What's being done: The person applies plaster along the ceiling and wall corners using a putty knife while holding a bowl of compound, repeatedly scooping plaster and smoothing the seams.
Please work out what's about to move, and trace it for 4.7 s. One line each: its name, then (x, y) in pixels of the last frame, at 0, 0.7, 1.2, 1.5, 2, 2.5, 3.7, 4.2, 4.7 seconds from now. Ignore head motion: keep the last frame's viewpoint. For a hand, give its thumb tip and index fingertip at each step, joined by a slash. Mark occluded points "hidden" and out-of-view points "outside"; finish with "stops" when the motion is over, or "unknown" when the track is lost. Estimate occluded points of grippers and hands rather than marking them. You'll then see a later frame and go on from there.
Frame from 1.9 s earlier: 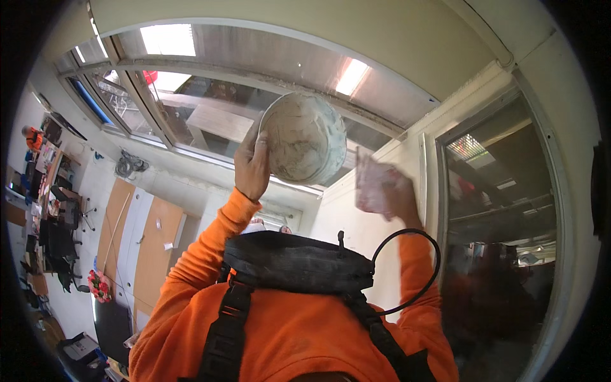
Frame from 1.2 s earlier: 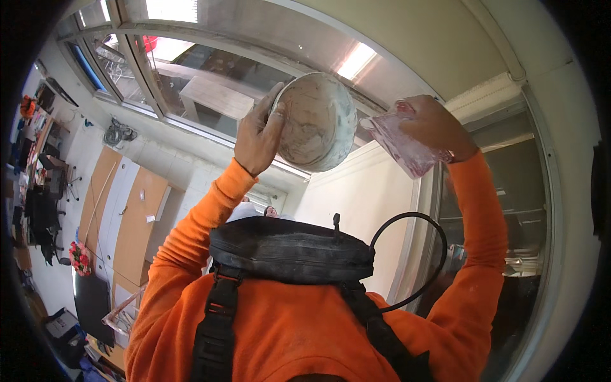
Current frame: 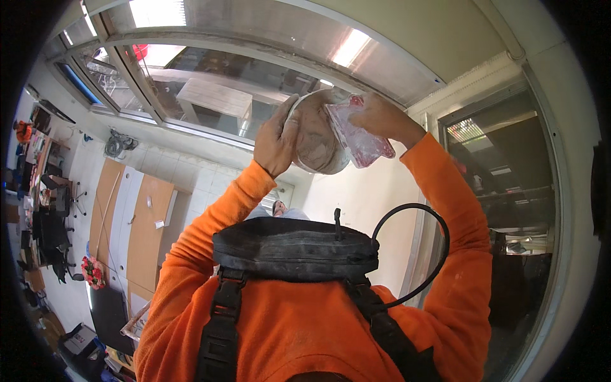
round plastic bowl of plaster: (323, 132) (324, 87) outside outside outside outside outside outside (424, 60)
red plaster-smeared putty scraper: (358, 132) (435, 110) hidden hidden hidden hidden hidden (524, 68) (477, 75)
left hand: (299, 115)/(298, 98) (305, 61)/(306, 54) outside unknown
right hand: (353, 119)/(358, 116) (445, 93)/(438, 87) unknown

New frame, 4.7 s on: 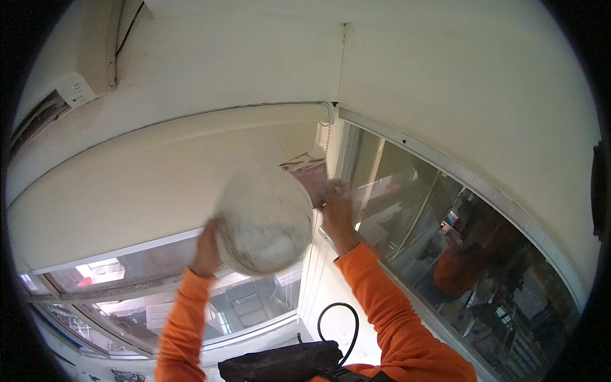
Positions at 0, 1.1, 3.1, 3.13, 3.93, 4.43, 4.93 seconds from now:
round plastic bowl of plaster: (264, 221) outside outside outside outside outside outside
red plaster-smeared putty scraper: (309, 178) (346, 23) (354, 18) (355, 17) (357, 17) (359, 17) (351, 27)
left hand: (210, 218)/(224, 214) outside outside outside outside outside outside
right hand: (324, 187)/(327, 183) (349, 22)/(352, 22) (355, 21)/(357, 15) (354, 23)/(356, 16) (346, 28)/(350, 20) (360, 18)/(360, 15) (351, 30)/(350, 26)

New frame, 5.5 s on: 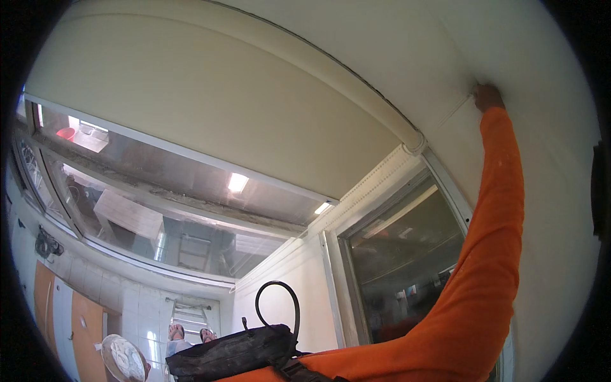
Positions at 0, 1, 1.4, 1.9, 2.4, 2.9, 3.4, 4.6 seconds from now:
round plastic bowl of plaster: (124, 359) (186, 274) (235, 284) (295, 325) (307, 319) (252, 299) hidden (248, 290)
red plaster-smeared putty scraper: (475, 91) (236, 294) outside (288, 376) (303, 362) hidden hidden hidden
left hand: (120, 347)/(125, 345) (146, 279)/(161, 276) (220, 267)/(223, 263) (286, 311)/(290, 312) (275, 303)/(286, 304) (209, 295)/(219, 290) (182, 297)/(198, 293) (200, 304)/(213, 293)
right hand: (480, 93)/(478, 90) (243, 297)/(238, 293) outside outside (305, 362)/(302, 352) (501, 316)/(511, 296) (511, 284)/(517, 266) (252, 318)/(250, 299)

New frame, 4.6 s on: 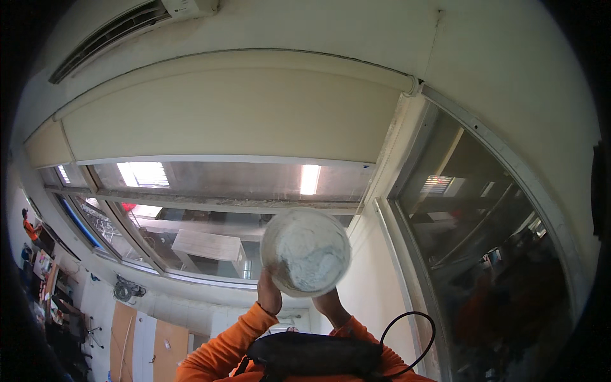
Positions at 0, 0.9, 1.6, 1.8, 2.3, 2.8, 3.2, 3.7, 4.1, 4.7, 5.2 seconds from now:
round plastic bowl of plaster: (305, 252) (298, 267) (304, 254) (286, 220) (303, 31) (311, 25) (318, 22) (318, 28) (308, 32) (315, 30) (315, 30)
red plaster-smeared putty scraper: hidden (320, 273) (325, 258) (355, 251) (479, 74) (467, 38) (478, 31) (476, 36) (457, 28) (451, 23) (457, 26)
left hand: (263, 268)/(275, 260) (275, 279)/(275, 247) (280, 268)/(280, 232) (254, 221)/(249, 197) (268, 19)/(261, 4) (279, 10)/outside (280, 8)/outside (283, 10)/(281, 6) (277, 17)/(274, 14) (286, 14)/(282, 10) (283, 17)/(281, 13)
right hand: (310, 276)/(309, 261) (330, 261)/(319, 252) (333, 246)/(323, 240) (374, 223)/(366, 227) (483, 69)/(480, 66) (442, 43)/(446, 26) (447, 35)/(453, 26) (444, 37)/(452, 33) (435, 36)/(439, 37) (431, 28)/(434, 28) (423, 19)/(427, 20)

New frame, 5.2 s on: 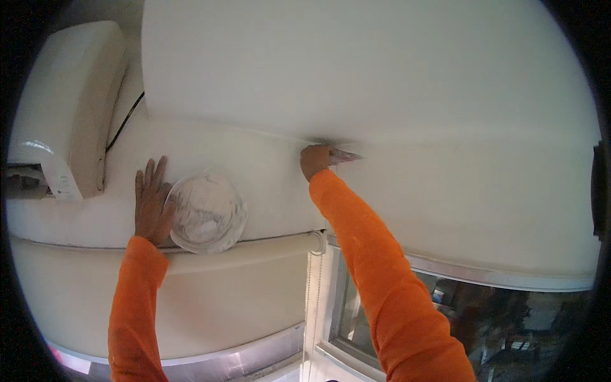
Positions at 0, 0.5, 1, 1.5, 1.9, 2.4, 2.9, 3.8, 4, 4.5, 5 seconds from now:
round plastic bowl of plaster: (206, 211) (205, 214) (203, 213) (199, 218) (198, 213) (203, 213) (202, 214) (191, 214) (226, 266) outside outside
red plaster-smeared putty scraper: (341, 156) (342, 158) (339, 149) (331, 194) (339, 189) (342, 199) (349, 177) (340, 321) (353, 348) outside outside
left hand: (171, 198)/(167, 189) (171, 195)/(167, 188) (172, 195)/(167, 189) (167, 201)/(162, 193) (167, 198)/(161, 193) (171, 199)/(166, 192) (171, 199)/(168, 192) (154, 198)/(156, 181) (192, 258)/(183, 241) outside outside
right hand: (307, 161)/(310, 160) (318, 167)/(320, 160) (313, 166)/(316, 163) (307, 209)/(307, 201) (321, 209)/(322, 202) (321, 210)/(323, 207) (332, 197)/(334, 192) (339, 307)/(336, 305) (358, 337)/(356, 328) outside/(327, 378) outside

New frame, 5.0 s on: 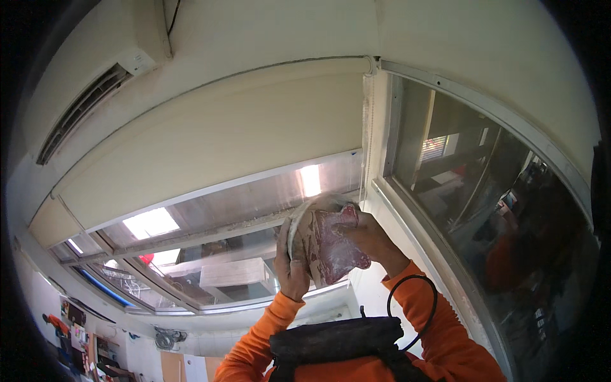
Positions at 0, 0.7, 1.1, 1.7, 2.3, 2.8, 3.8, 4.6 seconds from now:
round plastic bowl of plaster: (320, 237) (245, 50) (263, 33) (266, 40) stops
red plaster-smeared putty scraper: (339, 244) (425, 62) outside (398, 4) outside (374, 11) (380, 6) (387, 11)
left hand: (296, 248)/(287, 221) (212, 71)/(212, 65) (230, 35)/(222, 19) (233, 38)/(229, 27) (238, 35)/(233, 29) (238, 38)/(233, 31) (237, 36)/(233, 28) (242, 34)/(236, 27)
right hand: (337, 228)/(334, 221) (426, 62)/(424, 52) (396, 13)/(387, 2) (391, 21)/(390, 14) outside (369, 8)/outside (395, 17)/(380, 19) (394, 15)/(393, 14)

